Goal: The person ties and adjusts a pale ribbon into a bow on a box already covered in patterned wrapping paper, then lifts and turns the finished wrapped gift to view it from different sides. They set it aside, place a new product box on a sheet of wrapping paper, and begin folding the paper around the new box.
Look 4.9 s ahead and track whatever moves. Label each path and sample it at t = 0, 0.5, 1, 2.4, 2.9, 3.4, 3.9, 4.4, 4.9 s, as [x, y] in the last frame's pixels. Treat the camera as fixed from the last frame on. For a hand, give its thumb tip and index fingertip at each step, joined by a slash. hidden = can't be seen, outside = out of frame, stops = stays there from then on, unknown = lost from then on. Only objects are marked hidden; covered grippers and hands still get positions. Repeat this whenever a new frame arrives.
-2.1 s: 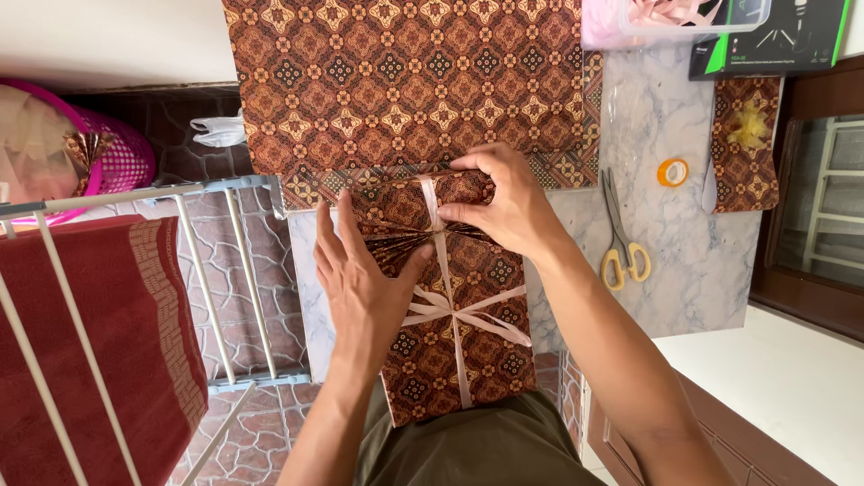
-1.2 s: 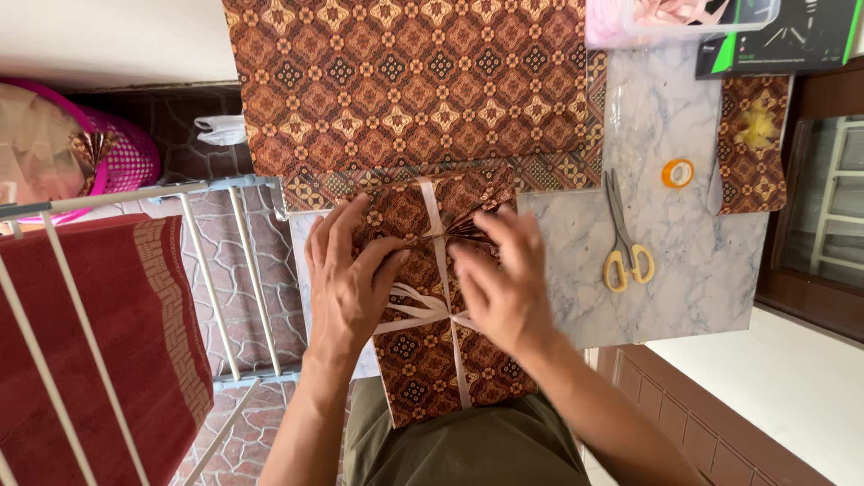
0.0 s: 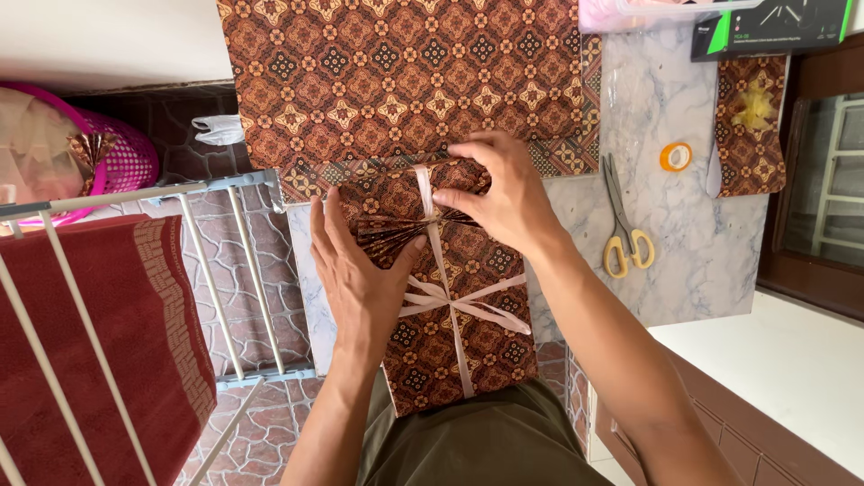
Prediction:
left hand: [420, 240]/[326, 191] [418, 238]/[317, 187] [425, 228]/[318, 180] [423, 239]/[321, 185] [378, 281]/[311, 217] [369, 261]/[351, 229] [348, 275]/[332, 248] [420, 308]/[419, 288] [359, 371]/[349, 371]
right hand: [437, 202]/[453, 153] [437, 185]/[443, 156] [437, 197]/[441, 154] [440, 202]/[444, 157] [507, 174]/[502, 139] [492, 238]/[493, 195] [509, 231]/[507, 184] [492, 315]/[495, 301] [560, 290]/[557, 281]

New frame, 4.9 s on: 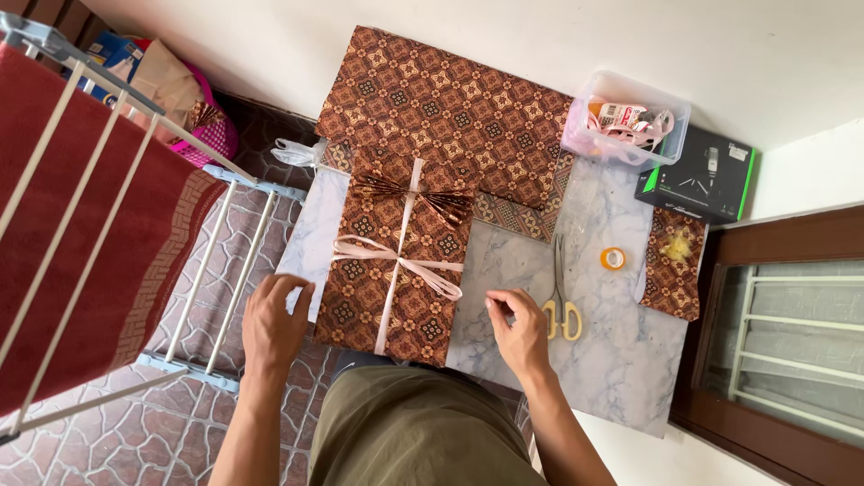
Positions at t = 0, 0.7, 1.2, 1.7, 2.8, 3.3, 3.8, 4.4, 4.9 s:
gift box wrapped in brown patterned paper with pale ribbon: [402, 258] [403, 263] [393, 236] [382, 207] [400, 250] [409, 254] stops
left hand: [310, 286]/[302, 284] [322, 246]/[347, 248] [332, 272]/[319, 178] [282, 180]/[330, 152] [357, 240]/[354, 211] [433, 259]/[417, 209] stops
right hand: [489, 300]/[490, 293] [480, 269]/[472, 261] [490, 248]/[456, 241] [470, 255]/[440, 242] [468, 266]/[486, 238] [431, 186]/[453, 159] [438, 195]/[452, 169] [438, 194]/[447, 167] [439, 186]/[444, 165]

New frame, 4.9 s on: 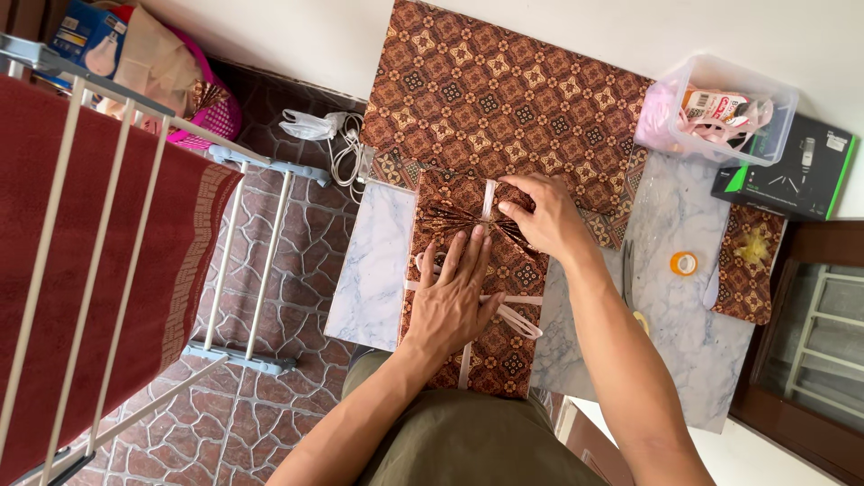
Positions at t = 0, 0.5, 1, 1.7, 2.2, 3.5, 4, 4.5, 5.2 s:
left hand: [502, 294]/[485, 237] [504, 295]/[486, 237] [505, 295]/[486, 237] [503, 292]/[487, 236] [505, 291]/[485, 234] [463, 312]/[457, 268] [452, 265]/[445, 227] [475, 203]/[487, 182] [504, 188]/[497, 164]
right hand: [501, 206]/[504, 179] [513, 184]/[502, 181] [500, 216]/[503, 184] [491, 218]/[503, 184] [490, 218]/[502, 185] [481, 265]/[480, 236] [477, 283]/[484, 257] [470, 277]/[480, 246] [471, 275]/[483, 243]

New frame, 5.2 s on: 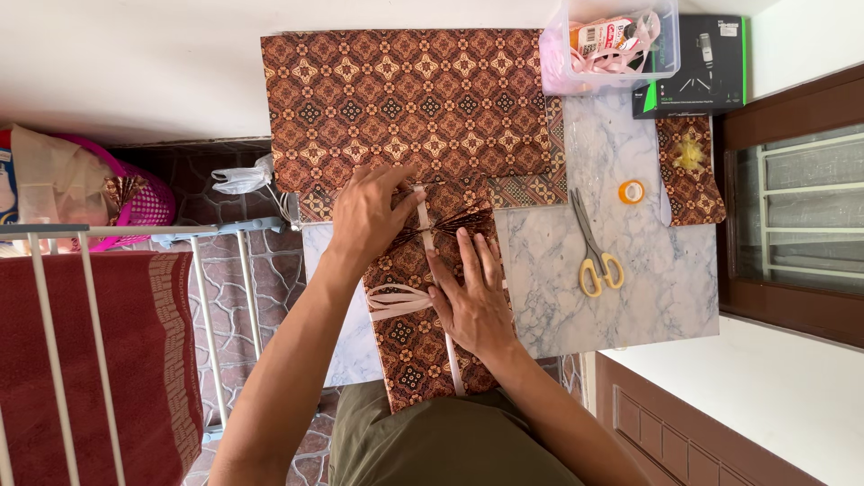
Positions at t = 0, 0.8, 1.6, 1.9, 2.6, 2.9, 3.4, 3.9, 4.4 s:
gift box wrapped in brown patterned paper with pale ribbon: [436, 290] [439, 289] [432, 306] [437, 321] [437, 321] [437, 321] [427, 311] [424, 305] [424, 304]
left hand: [426, 195]/[412, 173] [426, 188]/[409, 186] [405, 172]/[392, 160] [400, 283]/[389, 258] [431, 341]/[384, 314] [418, 310]/[405, 274] [443, 305]/[422, 258] stops
right hand: [430, 287]/[430, 253] [431, 287]/[430, 252] [438, 284]/[442, 249] [439, 284]/[440, 255] [445, 295]/[447, 266] [441, 288]/[443, 263] [450, 245]/[451, 231] [424, 226]/[432, 188] [433, 210]/[435, 191]

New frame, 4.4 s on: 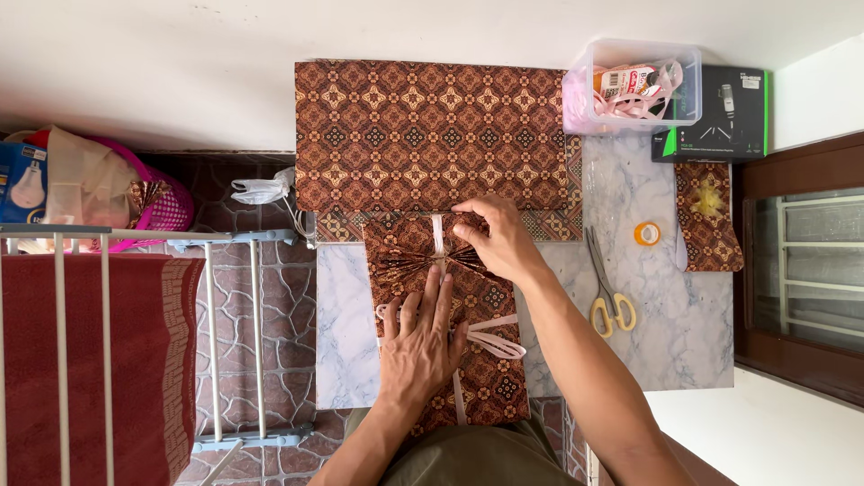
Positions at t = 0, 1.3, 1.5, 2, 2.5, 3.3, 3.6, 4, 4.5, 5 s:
left hand: [465, 323]/[443, 275] [466, 323]/[440, 275] [467, 338]/[441, 287] [407, 296]/[363, 265] [406, 283]/[358, 257] [433, 266]/[351, 220] [429, 264]/[353, 219] [419, 273]/[350, 222] [427, 271]/[354, 224] [411, 273]/[355, 223]
right hand: [456, 230]/[459, 211] [448, 243]/[457, 214] [454, 232]/[459, 210] [440, 293]/[433, 262] [451, 294]/[448, 268] [453, 295]/[446, 267] [454, 293]/[440, 259] [446, 295]/[438, 262] [443, 293]/[437, 258] [439, 294]/[441, 254]

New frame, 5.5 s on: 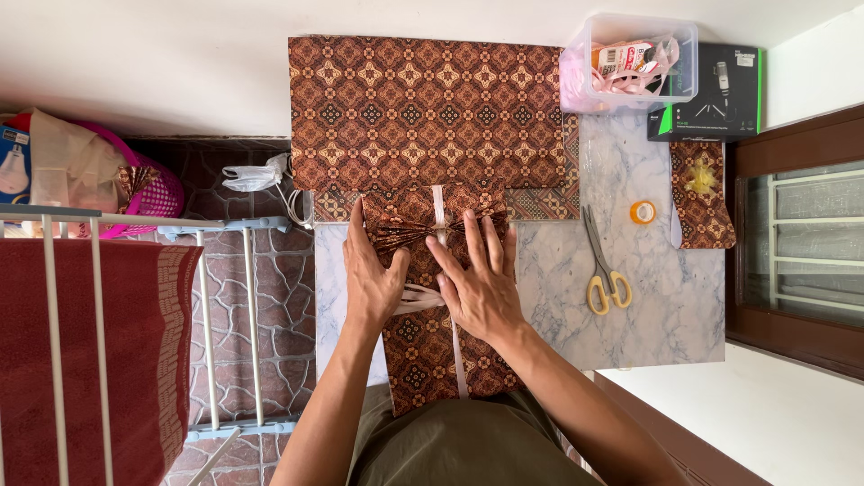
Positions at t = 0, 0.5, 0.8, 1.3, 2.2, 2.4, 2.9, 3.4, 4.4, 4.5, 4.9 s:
left hand: [402, 252]/[353, 201] [438, 248]/[352, 208] [438, 246]/[346, 211] [438, 244]/[351, 211] [436, 242]/[352, 208] [436, 243]/[351, 209] [437, 242]/[351, 211] [437, 243]/[352, 214] [420, 278]/[358, 231] [418, 290]/[362, 245] [412, 302]/[367, 266]
right hand: [440, 275]/[430, 240] [478, 221]/[495, 185] [440, 227]/[454, 175] [445, 218]/[452, 187] [447, 219]/[444, 179] [445, 220]/[446, 179] [448, 220]/[449, 183] [449, 221]/[451, 188] [484, 187]/[478, 167] [481, 217]/[477, 200] [448, 278]/[444, 251]

